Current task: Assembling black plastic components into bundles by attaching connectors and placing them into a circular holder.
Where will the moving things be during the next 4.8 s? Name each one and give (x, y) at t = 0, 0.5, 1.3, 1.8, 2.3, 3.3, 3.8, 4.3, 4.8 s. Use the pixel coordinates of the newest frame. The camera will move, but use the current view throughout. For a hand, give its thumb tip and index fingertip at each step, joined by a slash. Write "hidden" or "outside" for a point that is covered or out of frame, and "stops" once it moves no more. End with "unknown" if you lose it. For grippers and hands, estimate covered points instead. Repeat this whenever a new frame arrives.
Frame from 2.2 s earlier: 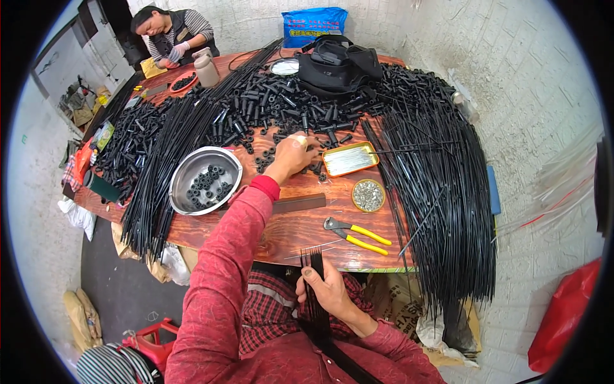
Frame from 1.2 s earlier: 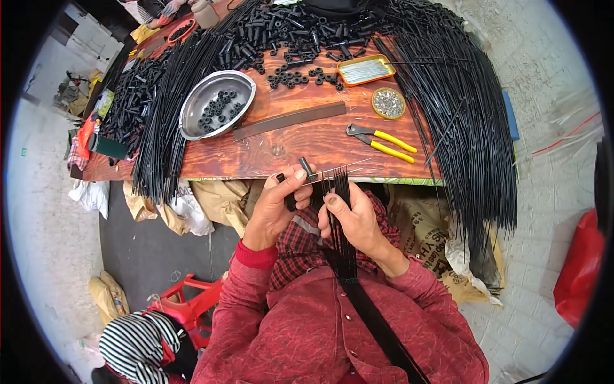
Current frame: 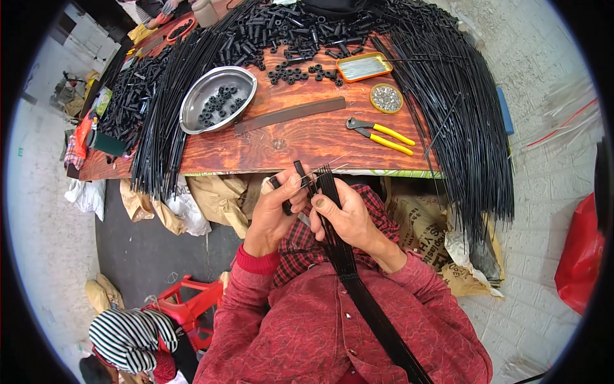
short black plastic connector: (301, 172) (303, 168) (300, 168) (289, 173) (283, 175) (281, 181) stops
long black plastic sleeve connector: (281, 196) (278, 200) (277, 197) (268, 198) (262, 198) stops
left hand: (292, 177)/(304, 168) (298, 188)/(302, 166) (299, 185)/(299, 167) (291, 188)/(291, 171) (285, 189)/(285, 171) (281, 195)/(285, 179) stops
right hand: (316, 196)/(311, 195) (315, 192)/(311, 190) (315, 196)/(304, 197) (307, 195)/(298, 201) (306, 196)/(303, 203) (303, 198)/(299, 209) (308, 197)/(300, 206) (303, 201)/(296, 211) (313, 197)/(299, 206)

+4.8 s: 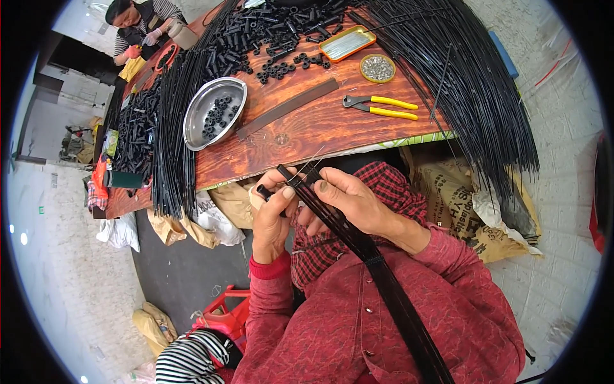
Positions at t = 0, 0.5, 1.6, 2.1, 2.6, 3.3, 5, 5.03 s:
short black plastic connector: (287, 175) (285, 181) (285, 175) (296, 165) (298, 163) (295, 167) (307, 159) (307, 159)
long black plastic sleeve connector: (270, 198) (269, 202) (269, 194) (275, 190) (276, 188) stops
left hand: (289, 187)/(291, 170) (287, 197)/(290, 176) (286, 189)/(288, 176) (294, 181)/(298, 168) (298, 177)/(299, 169) (295, 179)/(298, 170) (308, 174)/(307, 162) (307, 175)/(306, 164)
right hand: (318, 182)/(308, 194) (312, 194)/(310, 199) (313, 188)/(307, 194) (319, 178)/(308, 181) (321, 174)/(311, 175) (319, 175)/(307, 177) (322, 171)/(309, 170) (320, 173)/(308, 172)

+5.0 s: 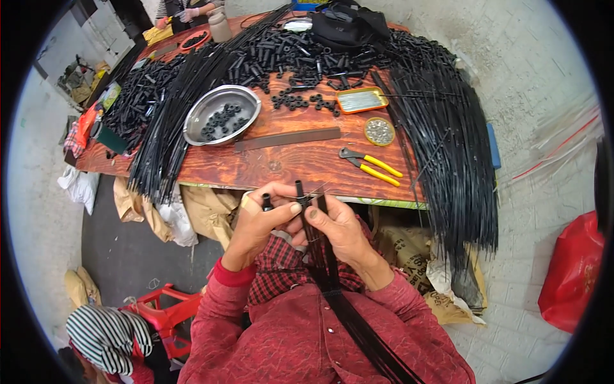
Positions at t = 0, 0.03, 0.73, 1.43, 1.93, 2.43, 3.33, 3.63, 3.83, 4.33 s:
short black plastic connector: (300, 191) (300, 191) (303, 192) (304, 192) (306, 193) (309, 193) (289, 199) (285, 202) (286, 203) hidden
long black plastic sleeve connector: (268, 205) (267, 204) (270, 205) (264, 203) (269, 204) (268, 200) (264, 171) (266, 175) (267, 174) (273, 183)
left hand: (297, 204)/(298, 194) (295, 205)/(296, 195) (300, 207)/(303, 196) (290, 198)/(294, 197) (299, 204)/(296, 203) (298, 201)/(297, 202) (259, 164)/(269, 143) (264, 167)/(273, 145) (269, 169)/(275, 145) (280, 184)/(282, 151)
right hand: (312, 207)/(298, 202) (310, 208)/(296, 203) (314, 207)/(304, 202) (313, 207)/(304, 202) (314, 210)/(306, 203) (317, 209)/(307, 201) (299, 213)/(291, 203) (295, 213)/(288, 207) stops

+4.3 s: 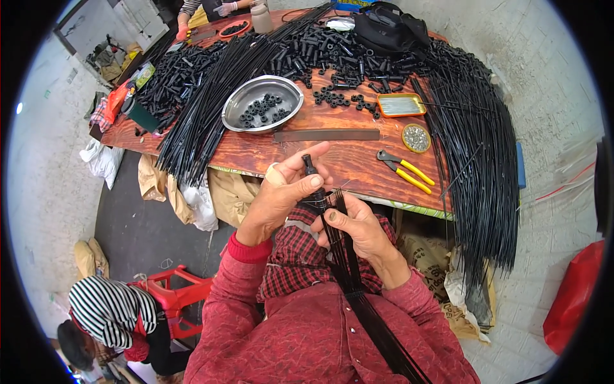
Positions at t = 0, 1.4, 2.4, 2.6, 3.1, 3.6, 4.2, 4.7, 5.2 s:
left hand: (322, 178)/(324, 146) (315, 187)/(320, 166) (313, 204)/(316, 173) (315, 202)/(317, 173) (313, 202)/(313, 176) (310, 199)/(314, 181) (309, 193)/(315, 183) (312, 192)/(320, 183) (314, 205)/(320, 178)
right hand: (330, 209)/(321, 201) (335, 206)/(323, 201) (333, 207)/(319, 204) (332, 207)/(319, 204) (330, 206)/(316, 199) (330, 206)/(317, 209) stops

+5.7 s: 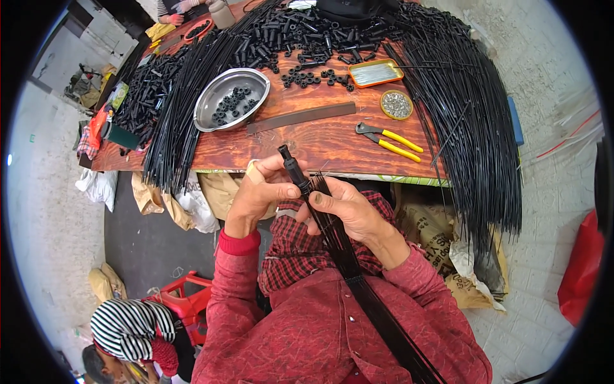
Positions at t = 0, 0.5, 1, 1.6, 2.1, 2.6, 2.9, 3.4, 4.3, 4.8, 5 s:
bundle of black umbrella ribs with wires: (352, 275) (346, 272) (349, 260) (311, 173) (282, 154) (284, 160) (283, 165) (288, 178) (284, 184) (283, 191) (283, 194)
long black plastic sleeve connector: (294, 168) (297, 162) (310, 146) (303, 98) (263, 96) (259, 103) (258, 108) (261, 112) (260, 123) (250, 135) (249, 142)
left hand: (298, 192)/(299, 164) (299, 183)/(308, 170) (271, 175)/(274, 156) (325, 196)/(315, 178) (272, 124)/(269, 115) (270, 131)/(271, 124) (269, 134)/(271, 123) (269, 135)/(268, 124) (264, 148)/(267, 126) (263, 164)/(261, 138) (261, 169)/(259, 138)
right hand: (315, 192)/(300, 194) (316, 188)/(304, 187) (326, 168)/(317, 172) (309, 125)/(304, 128) (279, 128)/(281, 110) (275, 140)/(282, 117) (276, 146)/(281, 120) (284, 147)/(293, 145) (278, 158)/(289, 161) (279, 167)/(285, 169) (279, 174)/(292, 176)

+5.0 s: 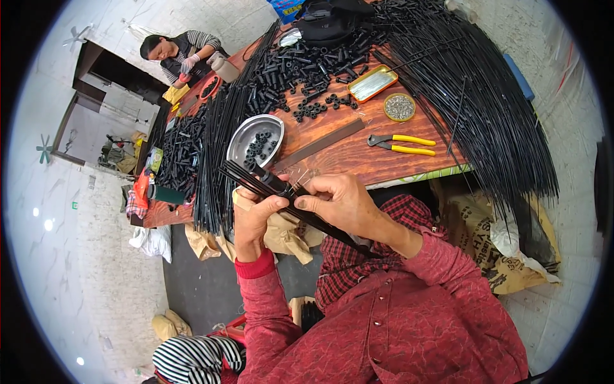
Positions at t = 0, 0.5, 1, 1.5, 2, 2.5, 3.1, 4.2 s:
bundle of black umbrella ribs with wires: (309, 216) (310, 213) (311, 209) (312, 211) (310, 211) (310, 214) (308, 203) (314, 206)
long black plastic sleeve connector: (271, 180) (275, 172) (277, 165) (276, 167) (278, 169) (276, 176) (283, 156) (285, 154)
left hand: (286, 200)/(279, 174) (286, 189)/(283, 170) (290, 183)/(286, 165) (287, 185)/(284, 167) (289, 185)/(290, 164) (285, 196)/(290, 174) (291, 179)/(289, 160) (297, 176)/(292, 156)
right hand: (301, 200)/(313, 200) (311, 197)/(315, 191) (312, 190)/(317, 185) (306, 191)/(312, 189) (309, 195)/(319, 192) (309, 203)/(316, 202) (310, 187)/(317, 185) (309, 188)/(317, 186)

